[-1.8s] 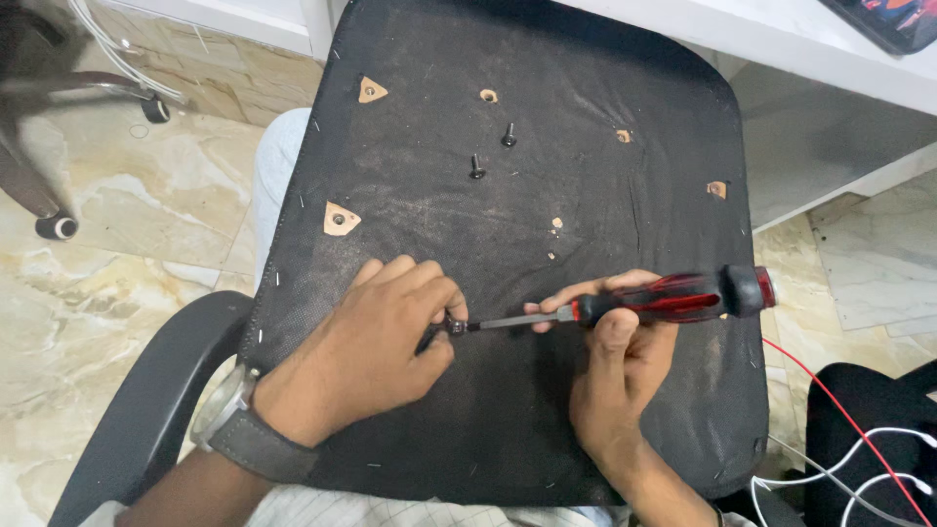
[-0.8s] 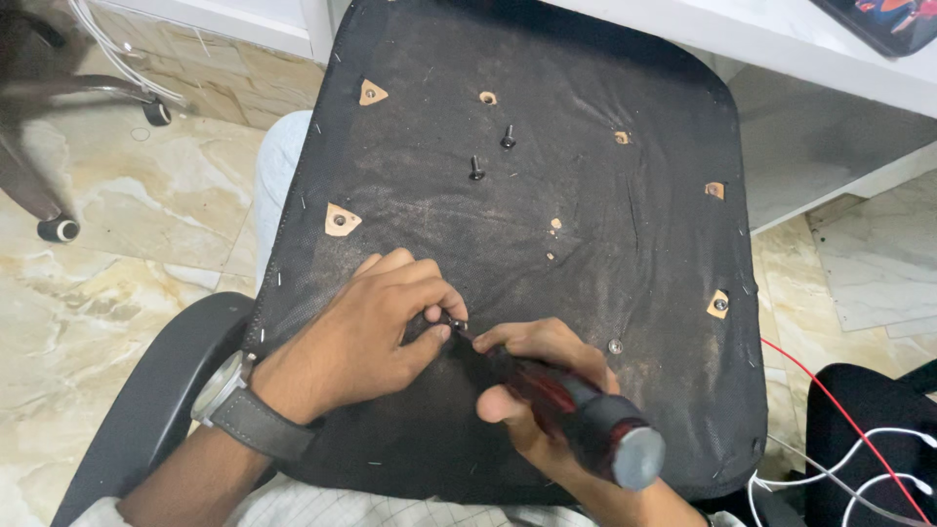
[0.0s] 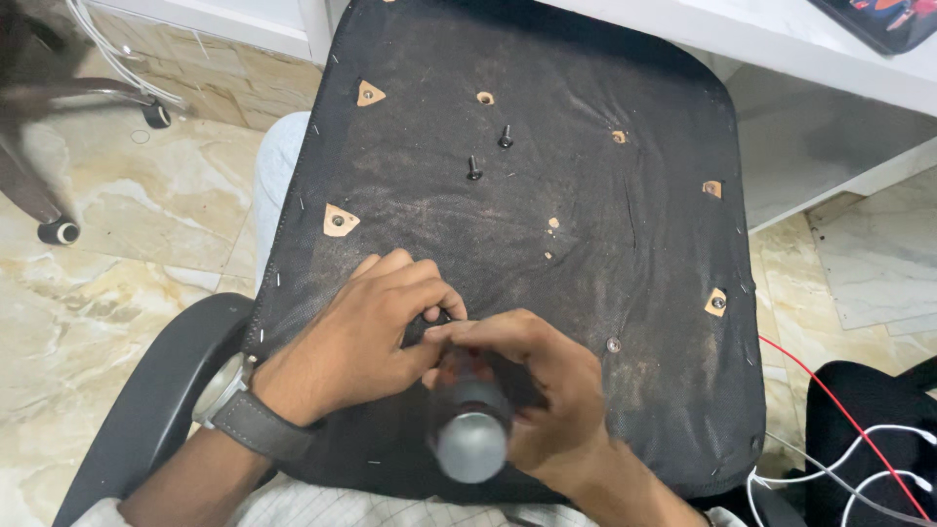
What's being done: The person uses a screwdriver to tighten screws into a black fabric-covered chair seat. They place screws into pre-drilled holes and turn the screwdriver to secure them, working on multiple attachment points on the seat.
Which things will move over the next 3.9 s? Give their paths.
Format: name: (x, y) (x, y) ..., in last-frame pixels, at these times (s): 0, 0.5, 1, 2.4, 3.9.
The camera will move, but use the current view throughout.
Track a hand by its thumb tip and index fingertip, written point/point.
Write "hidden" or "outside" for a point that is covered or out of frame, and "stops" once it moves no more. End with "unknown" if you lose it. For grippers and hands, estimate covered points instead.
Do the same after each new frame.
red and black screwdriver: (468, 395) (397, 359) (466, 414) (335, 472) (387, 455)
left hand: (438, 346)/(449, 327) (447, 336)/(452, 319) (444, 338)/(454, 316) (475, 328)/(462, 315) (476, 338)/(474, 318)
right hand: (431, 382)/(454, 333) (399, 352)/(446, 318) (432, 383)/(444, 334) (313, 430)/(370, 416) (371, 516)/(388, 452)

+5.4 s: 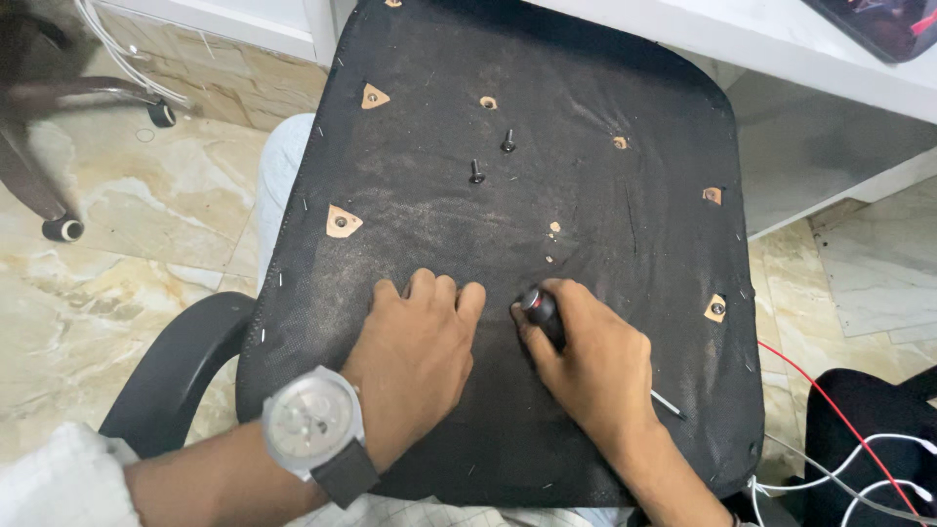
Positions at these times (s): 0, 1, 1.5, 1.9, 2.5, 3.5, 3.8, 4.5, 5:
red and black screwdriver: (553, 322) (547, 328) (548, 327) (526, 322) (598, 370) (591, 357) (592, 358) (593, 343) (589, 343)
left hand: (462, 356)/(456, 313) (440, 358)/(443, 331) (471, 360)/(448, 349) (464, 336)/(451, 307) (439, 350)/(444, 326) (445, 342)/(444, 320) (444, 342)/(443, 318) (461, 345)/(448, 318) (451, 357)/(447, 316)
right hand: (518, 316)/(541, 295) (515, 322)/(540, 290) (510, 325)/(544, 282) (488, 344)/(474, 307) (503, 366)/(470, 330) (493, 363)/(462, 324) (492, 365)/(458, 326) (480, 363)/(462, 327) (481, 373)/(446, 323)

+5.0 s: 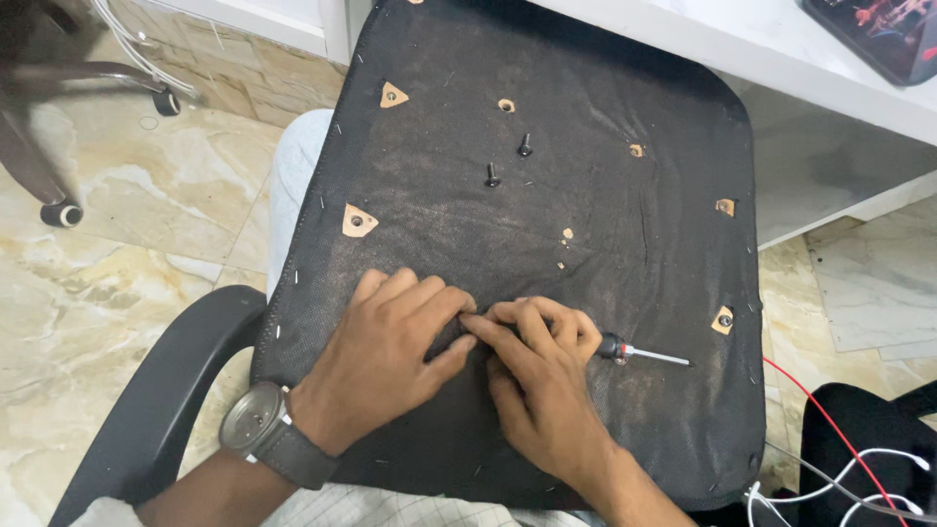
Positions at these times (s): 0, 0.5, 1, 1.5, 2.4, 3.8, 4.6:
left hand: (470, 352)/(468, 311) (480, 344)/(463, 313) (479, 333)/(463, 315) (477, 339)/(468, 312) (486, 341)/(457, 321) (477, 342)/(469, 319) (484, 307)/(452, 304)
right hand: (497, 370)/(466, 319) (503, 357)/(481, 323) (503, 348)/(483, 319) (494, 346)/(470, 310) (497, 340)/(487, 315) (501, 342)/(494, 315) (508, 338)/(510, 311)

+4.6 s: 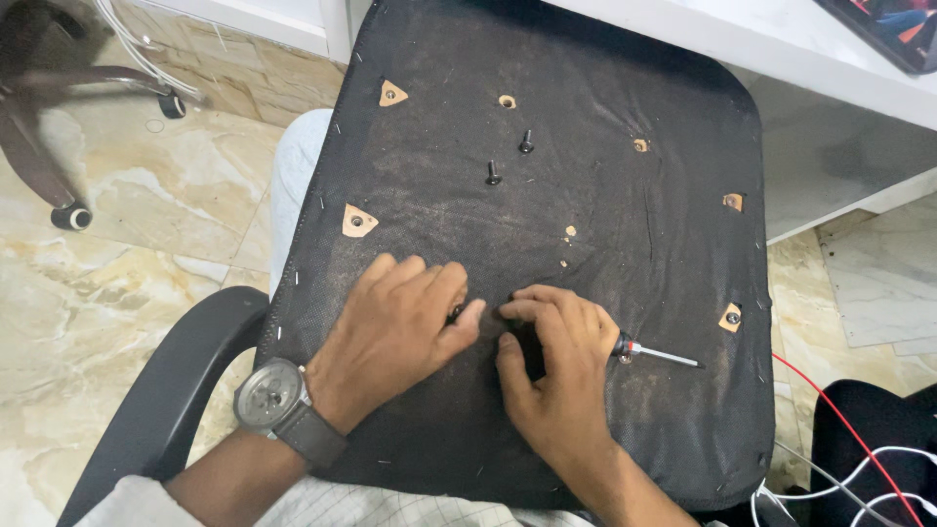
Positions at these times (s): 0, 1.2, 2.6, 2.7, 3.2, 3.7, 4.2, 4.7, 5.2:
red and black screwdriver: (621, 346) (600, 310) (668, 283) (656, 288) (641, 289) (704, 259) (721, 255) (719, 294) (644, 325)
black fabric chair seat: (531, 252) (531, 252) (531, 252) (531, 252) (537, 252) (538, 244) (533, 248) (539, 253) (522, 231)
black screw: (457, 312) (449, 230) stops
left hand: (481, 310)/(450, 307) (418, 301)/(423, 287) (344, 365)/(317, 302) (343, 364)/(316, 301) (328, 353)/(268, 312) (325, 324)/(274, 267) (306, 340)/(272, 293) (295, 237)/(281, 196) (309, 68)/(284, 51)
right hand: (507, 340)/(508, 314) (568, 317)/(620, 315) (656, 306)/(694, 299) (647, 316)/(683, 304) (643, 319)/(701, 289) (710, 292)/(751, 303) (723, 298)/(756, 314) (734, 353)/(758, 364) (636, 406)/(652, 415)

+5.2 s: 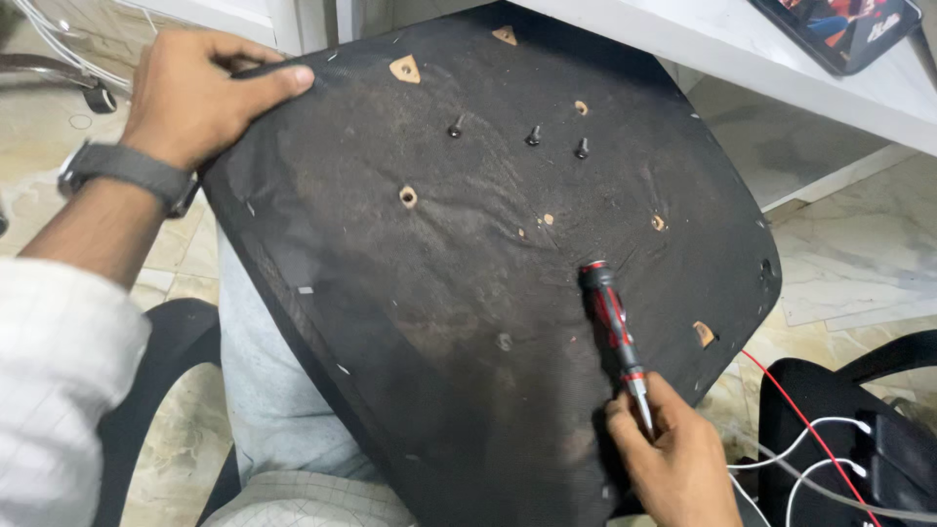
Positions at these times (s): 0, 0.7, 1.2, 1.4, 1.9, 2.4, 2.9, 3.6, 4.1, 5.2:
red and black screwdriver: (616, 331) (583, 340) (469, 352) (468, 337) (466, 335) (462, 298) (525, 312) (601, 353) (618, 338) (547, 288)
black fabric chair seat: (505, 242) (515, 251) (508, 265) (506, 260) (509, 273) (512, 275) (505, 285) stops
left hand: (306, 80)/(279, 63) (323, 204)/(256, 153) (370, 92)/(352, 49) (377, 86)/(357, 45) (353, 399)/(368, 365) (341, 319)/(347, 301) (440, 438)/(442, 407) (447, 421)/(442, 403) (451, 413)/(453, 396) (457, 371)/(466, 353)
right hand: (611, 407)/(625, 416) (581, 429)/(589, 433) (449, 447)/(455, 444) (446, 430)/(457, 423) (445, 438)/(450, 432) (433, 384)/(435, 385) (527, 380)/(509, 398) (507, 381)/(492, 379) (538, 370)/(523, 366) (537, 359)/(518, 361)

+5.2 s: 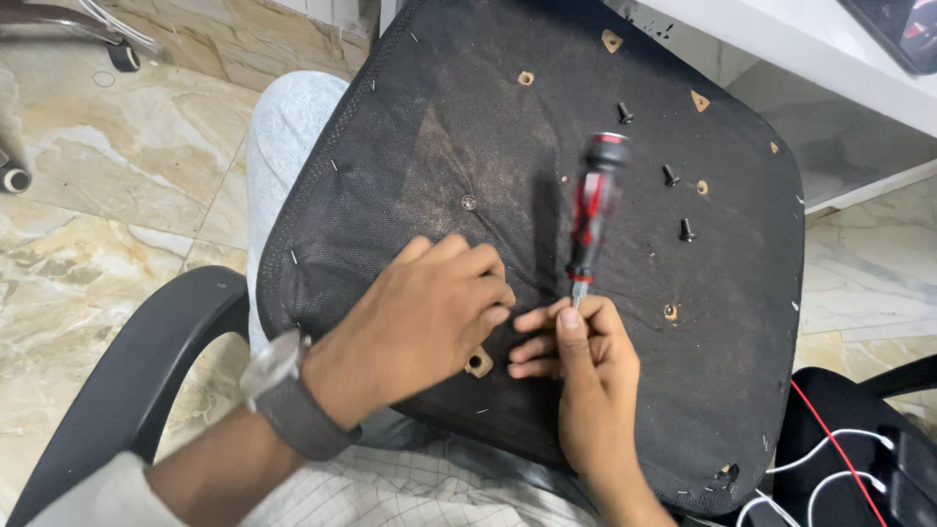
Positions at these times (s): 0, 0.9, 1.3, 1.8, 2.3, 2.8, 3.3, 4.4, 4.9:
red and black screwdriver: (586, 242) (536, 261) (551, 245) (569, 218) (684, 214) (646, 159) (521, 73) (527, 124) (525, 136)
black fabric chair seat: (548, 242) (539, 238) (531, 225) (542, 214) stops
left hand: (495, 319)/(503, 302) (363, 167)/(285, 143) (367, 173)/(289, 156) (476, 264)/(441, 180) (477, 254)/(469, 193) (462, 230)/(445, 182) (475, 218)/(454, 200) (473, 221)/(448, 216) (470, 223)/(458, 211)
right hand: (573, 311)/(552, 314) (573, 318)/(581, 319) (575, 310)/(583, 309) (591, 283)/(581, 291) (681, 270)/(659, 275) (549, 189)/(544, 193) (480, 163)/(486, 163) (472, 191)/(489, 185) (475, 197)/(475, 190)

